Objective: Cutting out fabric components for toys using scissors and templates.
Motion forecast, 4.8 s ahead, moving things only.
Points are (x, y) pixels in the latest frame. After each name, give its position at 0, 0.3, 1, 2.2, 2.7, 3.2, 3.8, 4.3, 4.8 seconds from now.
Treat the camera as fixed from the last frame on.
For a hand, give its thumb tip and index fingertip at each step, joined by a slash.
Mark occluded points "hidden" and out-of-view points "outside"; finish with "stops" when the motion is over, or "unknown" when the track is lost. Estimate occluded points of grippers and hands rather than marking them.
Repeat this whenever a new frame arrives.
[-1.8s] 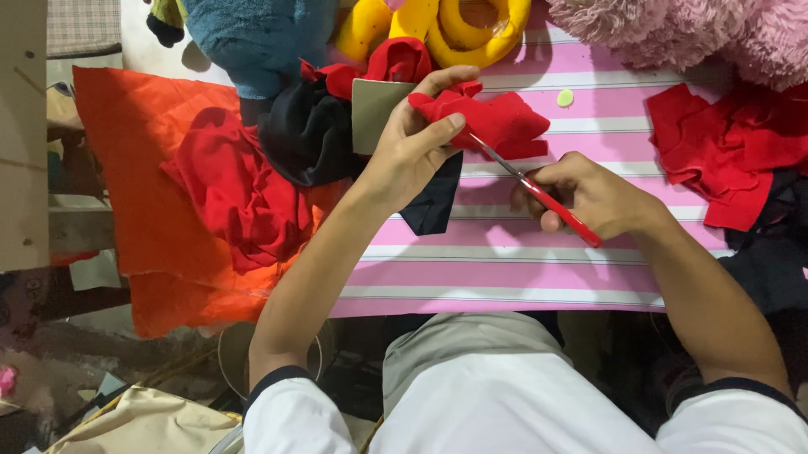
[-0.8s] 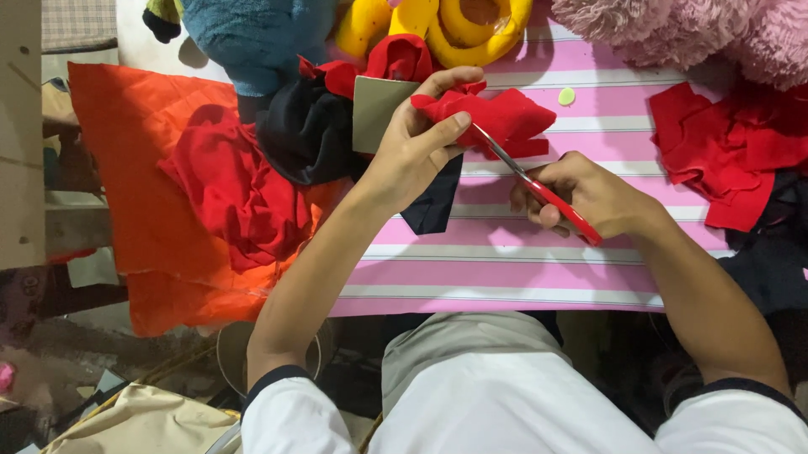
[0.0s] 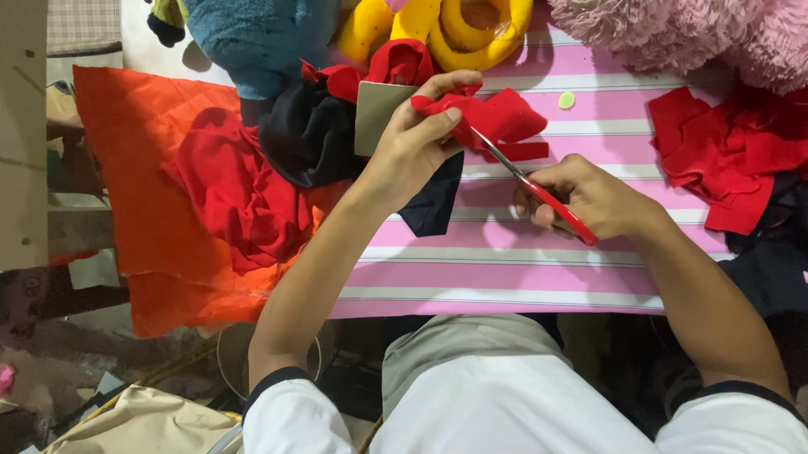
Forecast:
left hand: (459, 113)/(475, 81) (460, 110)/(471, 78) (472, 121)/(469, 62) (477, 122)/(465, 51) (476, 123)/(466, 55) (473, 125)/(468, 54) (484, 138)/(489, 69) (485, 139)/(489, 71) (486, 143)/(489, 76)
right hand: (530, 210)/(526, 221) (537, 213)/(535, 220) (524, 205)/(530, 219) (523, 200)/(529, 214) (517, 200)/(531, 215) (524, 211)/(528, 218) (526, 210)/(530, 218) (521, 204)/(534, 217) (522, 204)/(542, 215)

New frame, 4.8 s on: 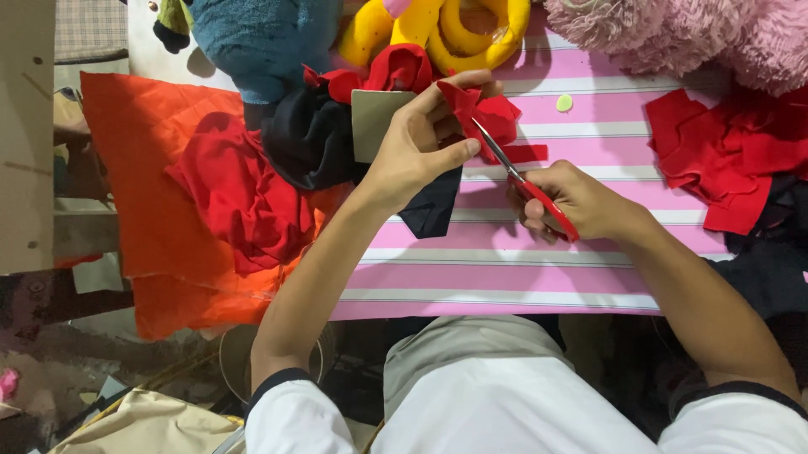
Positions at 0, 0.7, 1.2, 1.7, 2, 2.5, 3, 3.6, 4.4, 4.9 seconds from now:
red-handled scissors: (523, 182) (522, 182) (519, 185) (521, 183) (523, 180) (523, 177) (519, 176) (516, 176) (544, 135) (539, 156)
red fabric piece with notched edge: (485, 117) (486, 119) (488, 119) (491, 121) (495, 118) (495, 119) (498, 118) (500, 119) (500, 145) (499, 157)
left hand: (483, 144)/(486, 78) (464, 124)/(481, 91) (461, 114)/(479, 89) (458, 108)/(471, 93) (458, 107)/(467, 92) (467, 122)/(468, 110) (481, 124)/(480, 119) (481, 127)/(477, 121) (472, 180)/(520, 131) (470, 128)/(464, 124)
right hand: (520, 205)/(540, 215) (519, 205)/(526, 219) (526, 213)/(518, 217) (528, 214)/(517, 215) (529, 215)/(516, 212) (522, 214)/(516, 219) (524, 201)/(513, 222) (517, 198)/(499, 216) (531, 155)/(550, 153) (507, 188)/(525, 162)

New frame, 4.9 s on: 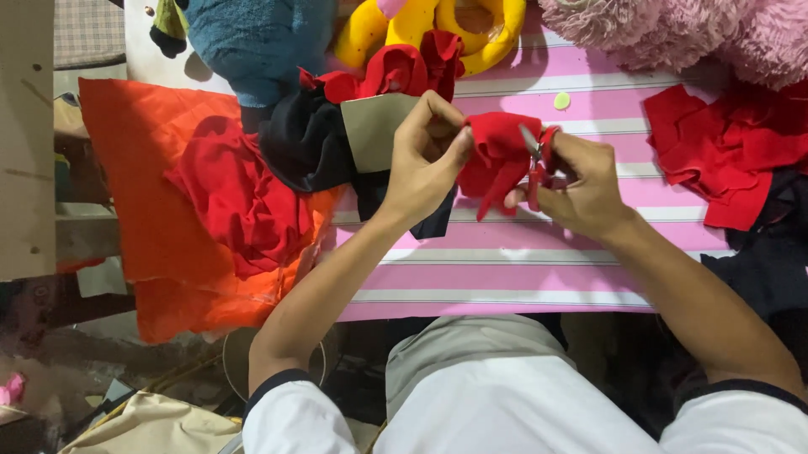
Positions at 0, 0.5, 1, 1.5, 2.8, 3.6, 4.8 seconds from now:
red-handled scissors: (538, 155) (552, 145) (560, 145) (544, 150) (543, 124) (549, 121) (531, 159)
red fabric piece with notched edge: (497, 156) (489, 152) (487, 163) (492, 174) (484, 176) (470, 173) (470, 173)
vest-shaped cardboard template: (375, 130) (375, 130) (375, 130) (375, 130) (375, 130) (388, 115) (410, 114)
left hand: (468, 128)/(462, 124) (486, 136)/(483, 86) (479, 155)/(504, 91) (485, 172)/(503, 102) (444, 182)/(480, 117) (433, 167)/(443, 118) (397, 140)/(408, 131)
right hand: (506, 188)/(524, 162) (514, 176)/(532, 178) (516, 192)/(536, 106) (519, 164)/(522, 161) (526, 165)/(525, 134) (541, 167)/(544, 137) (568, 189)/(538, 171)

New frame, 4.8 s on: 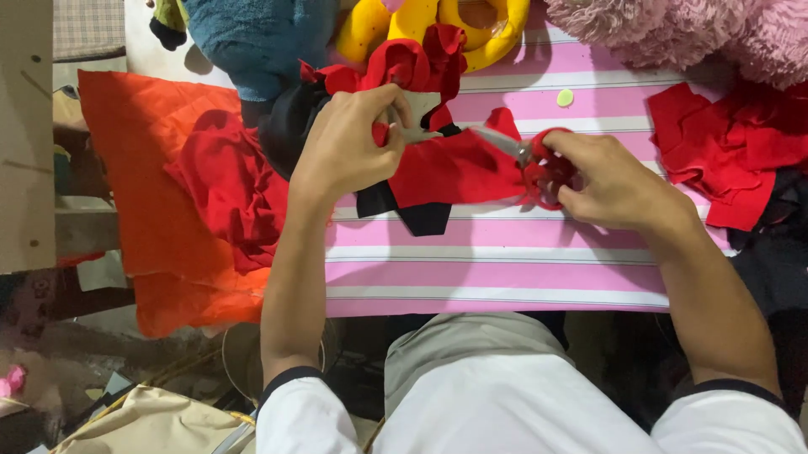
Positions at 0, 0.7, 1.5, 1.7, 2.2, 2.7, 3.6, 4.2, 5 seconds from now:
red-handled scissors: (532, 156) (530, 139) (549, 154) (536, 153) (547, 140) (586, 103) (602, 110) (607, 117) (607, 117)
red fabric piece with notched edge: (461, 169) (485, 149) (495, 168) (491, 171) (457, 176) stops
vest-shaped cardboard template: (410, 111) (384, 116) (384, 116) (378, 117) (373, 112) (404, 107) (447, 94) (517, 171) (514, 148)
crumpled red fabric remnant: (385, 67) (385, 67) (385, 67) (385, 67) (385, 67) (361, 53) (382, 86) stops
left hand: (397, 137)/(408, 128) (464, 152)/(464, 145) (467, 143)/(456, 148) (464, 148)/(451, 147) (454, 136)/(461, 108) (382, 120)/(392, 76) (413, 80)/(407, 77) (502, 153)/(510, 142) (450, 150)/(461, 131)
right hand: (569, 187)/(539, 169) (531, 163)/(540, 140) (556, 170)/(561, 163) (553, 165)/(557, 160) (557, 165)/(562, 137) (588, 126)/(606, 112) (636, 139)/(631, 114) (511, 175)/(521, 116) (532, 143)/(548, 99)

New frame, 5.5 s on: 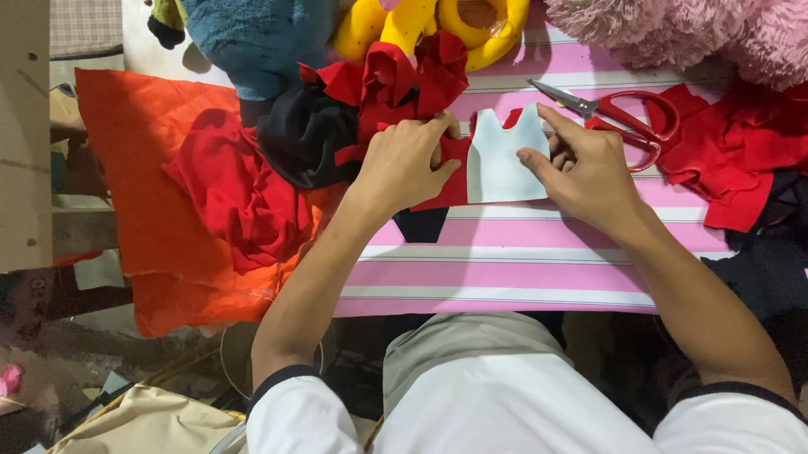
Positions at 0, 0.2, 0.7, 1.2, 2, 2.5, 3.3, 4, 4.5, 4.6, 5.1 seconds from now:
vest-shaped cardboard template: (508, 159) (504, 161) (503, 161) (503, 160) (512, 156) (559, 139) (497, 154) stops
left hand: (450, 164)/(453, 135) (452, 164)/(453, 134) (453, 165)/(454, 131) (452, 163)/(456, 128) (453, 166)/(452, 127) (470, 154)/(467, 138) (472, 148)/(466, 88) (460, 181)/(466, 127) (466, 182)/(471, 128) stops
right hand: (525, 152)/(538, 111) (519, 153)/(533, 117) (511, 157)/(528, 125) (511, 155)/(525, 122) (519, 164)/(551, 153) (570, 156)/(561, 134) (539, 149)/(525, 139) (527, 157)/(522, 130) (520, 161)/(518, 132) (519, 158)/(516, 131) (516, 166)/(513, 135)

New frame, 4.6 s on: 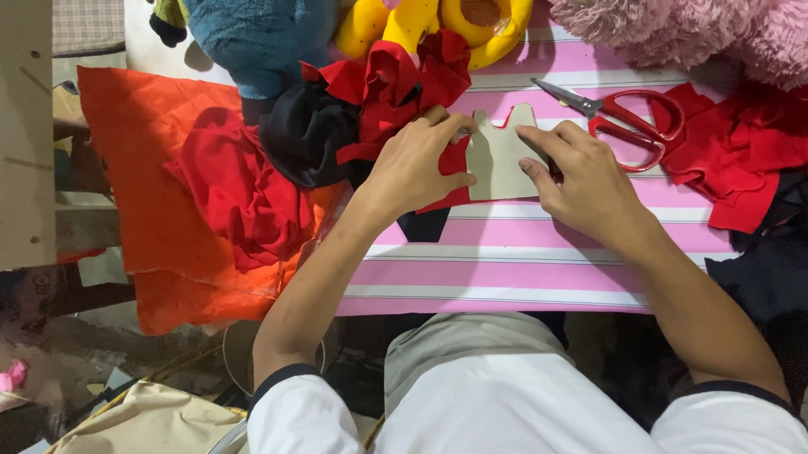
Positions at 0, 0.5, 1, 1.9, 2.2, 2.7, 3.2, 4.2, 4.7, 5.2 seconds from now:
small round yellow chalk: hidden hidden hidden hidden hidden hidden (569, 104) (465, 127) (468, 129) (468, 136)
left hand: (468, 183)/(474, 127) (469, 188)/(476, 131) (473, 199)/(480, 117) (480, 204)/(474, 110) (508, 179)/(516, 166) (513, 189)/(524, 167) (509, 205)/(526, 167) (504, 207)/(507, 190) (459, 138)/(469, 111) (452, 137)/(464, 126)
right hand: (522, 158)/(519, 131) (519, 166)/(516, 134) (514, 169)/(535, 120) (518, 166)/(532, 120) (527, 168)/(533, 121) (561, 129)/(556, 98) (585, 108)/(569, 92) (468, 129)/(464, 122) (475, 129)/(473, 128) (481, 156)/(472, 127)

